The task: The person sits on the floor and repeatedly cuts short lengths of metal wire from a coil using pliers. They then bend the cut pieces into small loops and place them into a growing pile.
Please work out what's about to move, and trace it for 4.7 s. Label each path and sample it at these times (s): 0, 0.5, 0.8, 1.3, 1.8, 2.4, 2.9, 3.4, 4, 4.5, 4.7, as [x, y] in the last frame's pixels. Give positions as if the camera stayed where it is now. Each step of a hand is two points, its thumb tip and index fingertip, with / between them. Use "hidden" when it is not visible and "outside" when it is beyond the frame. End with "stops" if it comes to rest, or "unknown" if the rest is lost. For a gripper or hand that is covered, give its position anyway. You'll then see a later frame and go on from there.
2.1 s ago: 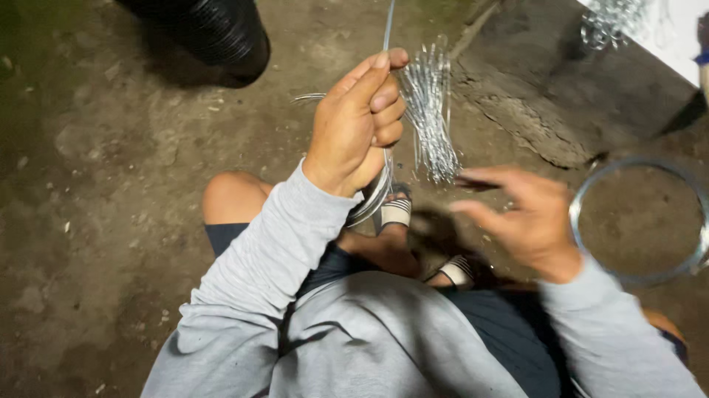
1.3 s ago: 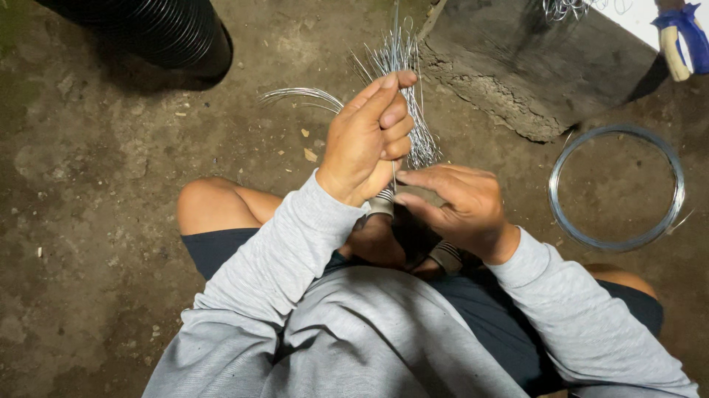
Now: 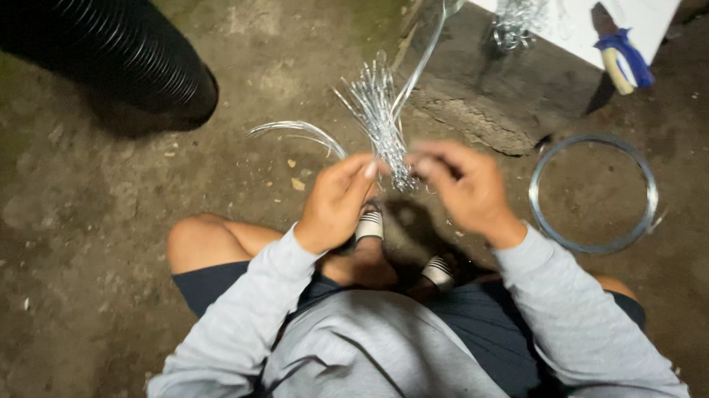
long looped wire piece: [405, 94] [418, 175] [425, 180] [419, 174] [430, 177] [438, 171] [434, 171] [425, 180] [417, 169] [414, 188] [416, 203]
thin curved binding wire: hidden [486, 66] [521, 77] [493, 91] [522, 106] [524, 107] [489, 137] hidden hidden hidden [419, 189]
left hand: [374, 168]/[389, 170] [351, 227]/[360, 214] [344, 231]/[356, 215] [417, 200]/[417, 175] [425, 189]/[423, 181] [433, 178]/[435, 168] [424, 183]/[428, 171] [416, 188]/[420, 178] [412, 182]/[415, 170] [405, 199]/[407, 189] [408, 209]/[415, 201]
right hand: [420, 163]/[413, 143] [475, 132]/[463, 118] [480, 143]/[478, 140] [447, 163]/[445, 161] [456, 168]/[446, 170] [446, 168]/[443, 174] [439, 176]/[438, 180] [467, 175]/[483, 156] [424, 187]/[425, 170] [429, 200]/[440, 199] [433, 178]/[425, 175]

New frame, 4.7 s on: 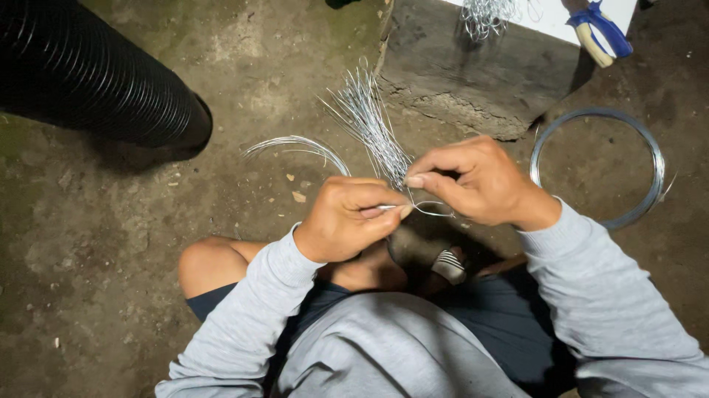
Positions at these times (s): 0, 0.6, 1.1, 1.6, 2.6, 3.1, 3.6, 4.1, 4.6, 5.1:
long looped wire piece: [405, 207] [390, 185] [387, 191] [391, 190] [398, 200] [386, 193] [401, 202] [388, 188] [381, 179] [396, 174]
thin curved binding wire: [408, 192] hidden hidden hidden hidden [429, 248] [430, 251] [431, 255] [432, 240] [434, 223]
left hand: [398, 213]/[404, 205] [386, 186]/[386, 178] [384, 198]/[384, 191] [386, 196]/[388, 189] [395, 207]/[390, 206] [387, 192]/[382, 190] [393, 212]/[389, 209] [388, 189]/[384, 187] [381, 175]/[378, 174] [390, 182]/[389, 189]
right hand: [420, 181]/[412, 178] [409, 207]/[405, 200] [403, 189]/[391, 188] [415, 203]/[410, 196] [419, 194]/[415, 198] [399, 206]/[388, 211] [421, 197]/[416, 202] [400, 192]/[388, 199] [395, 199]/[387, 195] [429, 174]/[426, 180]

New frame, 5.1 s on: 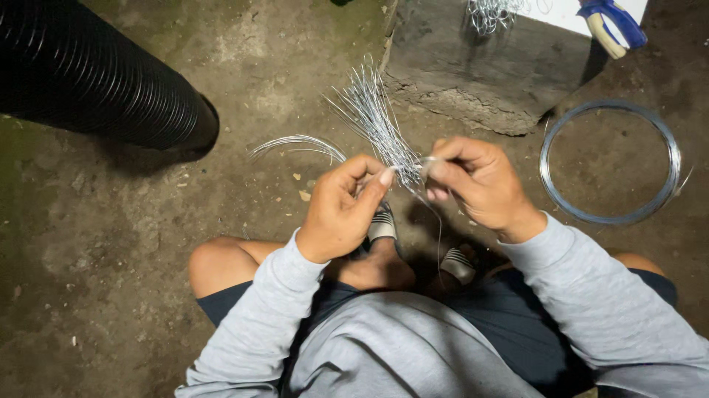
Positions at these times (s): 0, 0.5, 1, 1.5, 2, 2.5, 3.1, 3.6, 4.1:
blue and cream handled pliers: [604, 13] [604, 13] [604, 13] [604, 13] [604, 13] [619, 11] [607, 1] [454, 152] [358, 210]
long looped wire piece: [397, 168] [420, 209] [427, 183] [435, 146] [358, 190] [279, 121] [253, 131] [265, 126] [333, 187]
thin curved binding wire: [436, 217] [458, 229] [539, 198] [535, 147] [532, 115] [530, 92] [472, 53] hidden hidden
left hand: [390, 177]/[390, 184] [406, 221]/[403, 225] [333, 241]/[323, 197] [261, 183]/[266, 159] [346, 198]/[353, 185] [336, 195]/[337, 183] [318, 198]/[315, 174] [315, 193]/[308, 179] [333, 196]/[331, 189]
right hand: [430, 167]/[428, 173] [466, 200]/[511, 210] [577, 150]/[594, 182] [660, 104]/[665, 150] [378, 207]/[400, 209] [596, 36]/outside [591, 54]/[605, 42] [466, 176]/[461, 175] [380, 227]/[379, 223]

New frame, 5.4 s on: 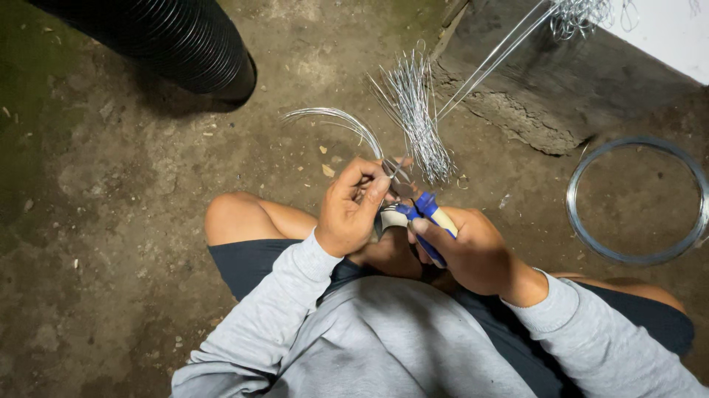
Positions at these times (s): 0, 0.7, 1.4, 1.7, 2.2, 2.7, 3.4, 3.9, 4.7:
blue and cream handled pliers: [419, 207] [415, 209] [483, 176] [520, 155] [498, 172] [478, 180] [484, 172] [449, 180] [453, 193]
long looped wire piece: [460, 94] [473, 103] [456, 101] [456, 75] [415, 83] [398, 76] [391, 151] [376, 75] [475, 102]
left hand: [383, 182]/[387, 180] [382, 167]/[381, 165] [384, 133]/[397, 145] [379, 123]/[397, 134] [366, 135]/[371, 146] [366, 130]/[377, 138] [371, 158]/[370, 170] [358, 142]/[369, 137] [409, 161]/[416, 165]
right hand: [417, 224]/[416, 245] [424, 225]/[403, 244] [467, 190]/[454, 182] [463, 186]/[482, 185] [476, 179]/[487, 170] [455, 189]/[465, 178] [486, 176]/[491, 166] [428, 195]/[434, 197] [438, 209]/[442, 192]

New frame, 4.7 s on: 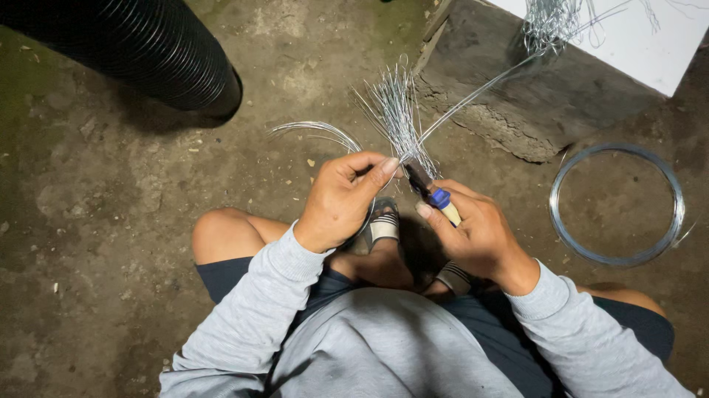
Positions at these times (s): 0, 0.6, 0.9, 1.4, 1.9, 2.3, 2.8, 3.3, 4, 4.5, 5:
blue and cream handled pliers: [434, 196] [437, 195] [436, 194] [431, 194] [431, 196] [432, 199] [428, 197] [428, 198] [434, 198] [431, 196] [565, 109]
long looped wire piece: [454, 108] [450, 120] [455, 117] [460, 103] [473, 113] [476, 121] [468, 113] [469, 113] [472, 117] [464, 117] [440, 92]
left hand: [393, 166]/[400, 170] [400, 170]/[389, 152] [399, 174]/[399, 156] [398, 175]/[398, 156] [399, 170]/[396, 161] [398, 168]/[396, 161] [399, 164]/[396, 161] [400, 165]/[398, 163] [403, 161]/[406, 161] [403, 163]/[410, 164] [391, 152]/[402, 152]
right hand: [423, 212]/[426, 196] [426, 208]/[429, 198] [427, 208]/[432, 202] [423, 212]/[421, 200] [421, 213]/[424, 196] [422, 210]/[424, 197] [419, 214]/[420, 196] [417, 213]/[421, 200] [422, 211]/[425, 200] [419, 209]/[422, 196] [547, 128]/[558, 141]

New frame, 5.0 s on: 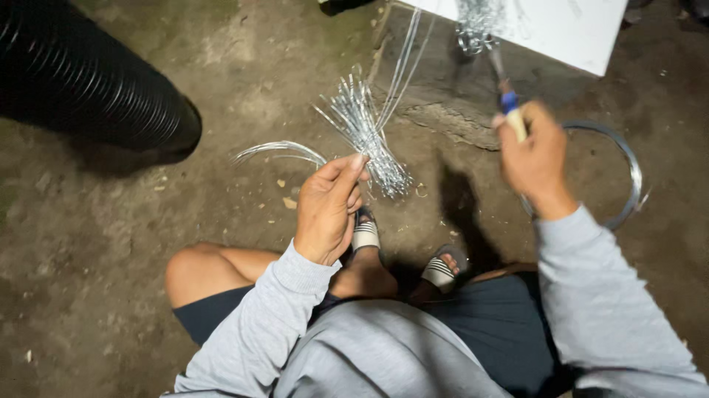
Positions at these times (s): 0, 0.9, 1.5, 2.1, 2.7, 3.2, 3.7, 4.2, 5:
blue and cream handled pliers: [508, 102] [630, 35] [646, 35] stops
long looped wire piece: [392, 99] outside hidden hidden hidden hidden hidden hidden hidden
thin curved binding wire: hidden hidden hidden hidden hidden hidden [526, 191] [508, 206] [443, 221]
long looped wire piece: hidden hidden hidden hidden hidden hidden [399, 170] [437, 100] [433, 134]
left hand: [355, 163]/[365, 161] outside/[473, 16] [449, 22]/[464, 5] [359, 142]/[362, 138] [403, 159]/[403, 157] [429, 175]/[428, 172] [420, 188]/[424, 181] [431, 113]/[432, 99] [430, 134]/[437, 121]
right hand: [500, 120]/[513, 130] [578, 64]/[604, 61] [525, 68]/[532, 57] [511, 128]/[503, 127] [524, 148]/[517, 141] [522, 143]/[515, 139] [531, 138]/[524, 134] [519, 143]/[508, 137] [433, 173]/[426, 177]

